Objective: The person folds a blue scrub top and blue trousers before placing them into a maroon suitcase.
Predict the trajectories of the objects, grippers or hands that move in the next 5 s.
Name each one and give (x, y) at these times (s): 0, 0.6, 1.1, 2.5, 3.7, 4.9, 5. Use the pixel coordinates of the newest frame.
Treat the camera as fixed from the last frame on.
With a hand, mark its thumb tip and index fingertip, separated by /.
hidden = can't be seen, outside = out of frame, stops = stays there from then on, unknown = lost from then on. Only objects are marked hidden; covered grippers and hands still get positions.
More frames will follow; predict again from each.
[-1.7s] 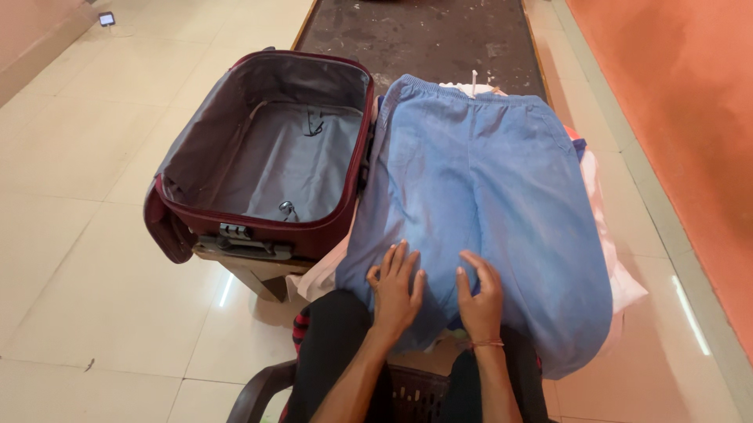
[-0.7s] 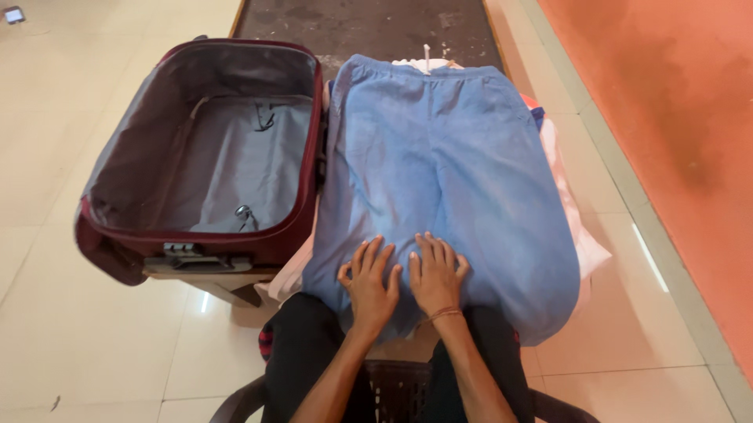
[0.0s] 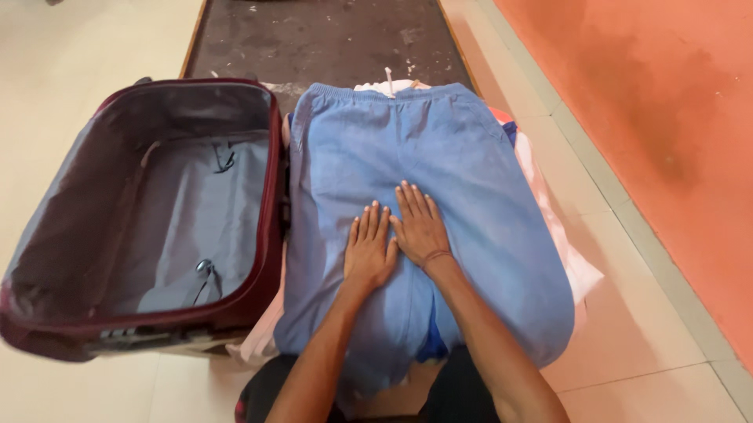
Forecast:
blue drawstring trousers: (414, 221) (414, 221) (414, 221) (407, 186) stops
left hand: (395, 240)/(385, 208) (388, 161)/(383, 133) (387, 151)/(387, 124) (380, 122)/(377, 105) (379, 112)/(370, 107) (379, 110)/(363, 94) (380, 109)/(365, 99)
right hand: (395, 219)/(401, 188) (392, 147)/(392, 126) (393, 121)/(392, 115) (409, 81)/(397, 89) (340, 123)/(341, 120) (387, 102)/(389, 102) (388, 101)/(389, 102)

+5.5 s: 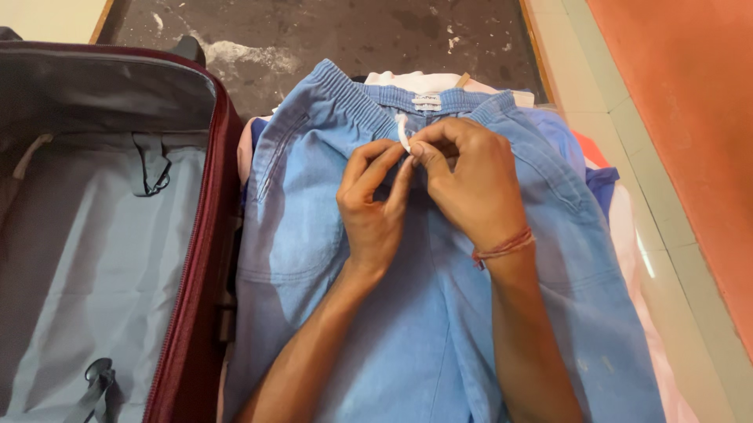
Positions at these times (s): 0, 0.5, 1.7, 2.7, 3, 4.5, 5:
left hand: (411, 162)/(401, 142) (405, 160)/(397, 145) (401, 163)/(391, 161) (406, 163)/(397, 154) stops
right hand: (418, 143)/(418, 142) (410, 154)/(407, 139) (424, 136)/(434, 132) (409, 147)/(415, 147) (409, 150)/(406, 139) (406, 148)/(404, 134) (418, 136)/(420, 135)

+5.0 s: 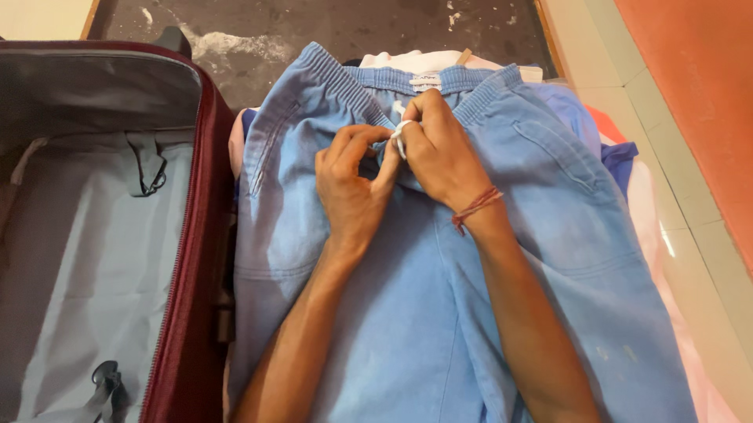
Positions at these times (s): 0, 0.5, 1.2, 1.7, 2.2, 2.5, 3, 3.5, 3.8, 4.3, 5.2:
right hand: (409, 120)/(412, 119) (406, 110)/(410, 105) (411, 113)/(406, 89) (401, 95)/(416, 41) (406, 112)/(419, 102) (408, 136)/(413, 123) (403, 140)/(411, 130) (408, 126)/(416, 118) (398, 124)/(408, 116) (398, 118)/(394, 103) (417, 126)/(405, 110)

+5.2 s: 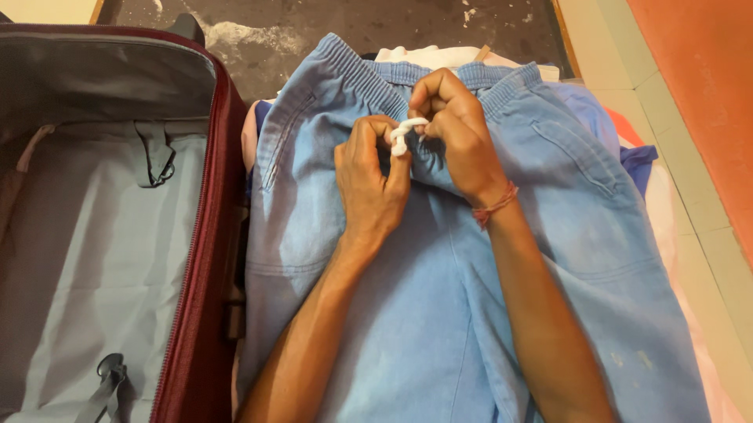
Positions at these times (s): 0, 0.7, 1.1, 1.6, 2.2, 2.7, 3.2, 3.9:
blue drawstring trousers: (451, 254) (454, 250) (458, 244) (458, 251) (460, 248) (451, 245) (437, 273) outside
left hand: (405, 141)/(394, 139) (381, 121)/(396, 120) (399, 131)/(397, 102) (320, 118)/(285, 92) (292, 111)/(284, 98) (325, 118)/(314, 98) (358, 128)/(330, 89) outside
right hand: (431, 123)/(420, 106) (474, 68)/(479, 49) (484, 68)/(491, 44) (486, 122)/(514, 101) (581, 88)/(588, 96) (565, 94)/(578, 98) (520, 109)/(517, 91) outside/(581, 391)

